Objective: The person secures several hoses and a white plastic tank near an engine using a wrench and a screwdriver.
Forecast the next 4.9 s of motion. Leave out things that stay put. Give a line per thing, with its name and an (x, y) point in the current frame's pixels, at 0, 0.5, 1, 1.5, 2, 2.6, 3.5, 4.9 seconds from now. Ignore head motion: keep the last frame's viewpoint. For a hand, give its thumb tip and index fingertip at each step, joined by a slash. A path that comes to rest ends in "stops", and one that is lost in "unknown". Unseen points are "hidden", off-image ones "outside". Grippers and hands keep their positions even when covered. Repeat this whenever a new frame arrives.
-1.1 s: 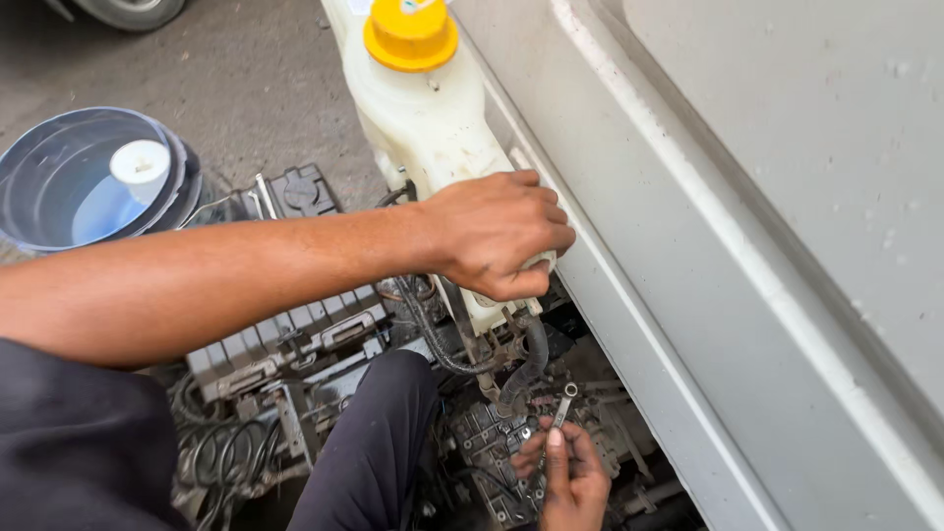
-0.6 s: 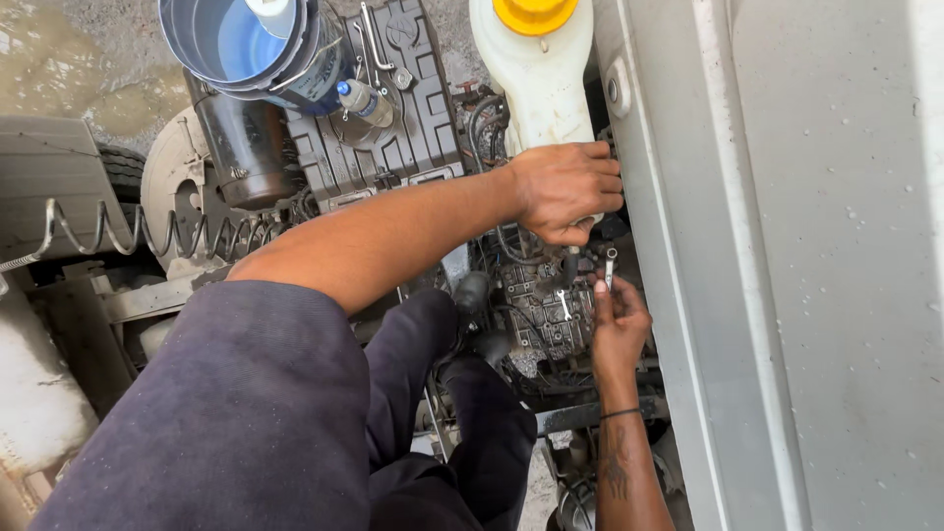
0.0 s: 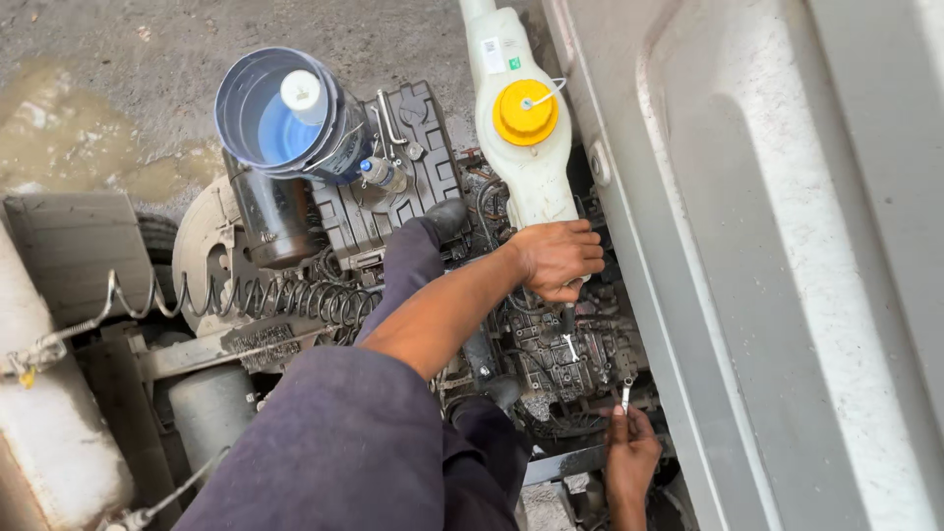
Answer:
small silver combination wrench: (625, 398) (527, 369) (509, 249) (550, 253) (569, 270) (575, 278) (583, 298) (577, 281)
left hand: (570, 292)/(582, 269) (543, 284)/(556, 266) (572, 262)/(585, 258) (612, 301)/(599, 272) (599, 301)/(604, 281) (590, 290)/(607, 280) (590, 296)/(606, 287) (593, 297)/(602, 286)
right hand: (615, 408)/(607, 408) (522, 376)/(518, 368) (520, 251)/(523, 246) (553, 254)/(559, 252) (561, 270)/(578, 273) (561, 277)/(582, 282) (580, 309)/(576, 298) (567, 277)/(584, 283)

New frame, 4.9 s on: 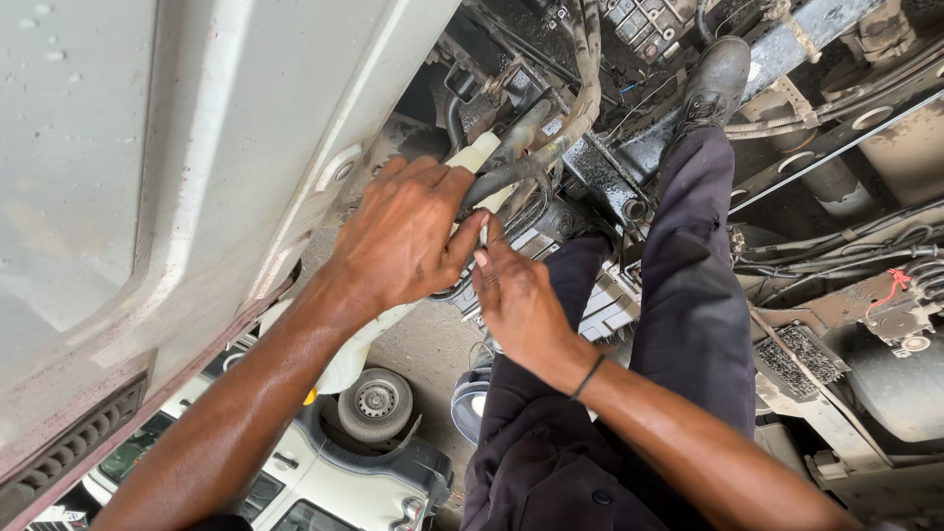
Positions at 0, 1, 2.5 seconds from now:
small silver combination wrench: (484, 236) (490, 227) (464, 270)
left hand: (477, 218)/(453, 207) (451, 221)/(453, 199) (474, 223)/(443, 207)
right hand: (478, 263)/(488, 218) (492, 244)/(485, 233) (463, 275)/(479, 224)

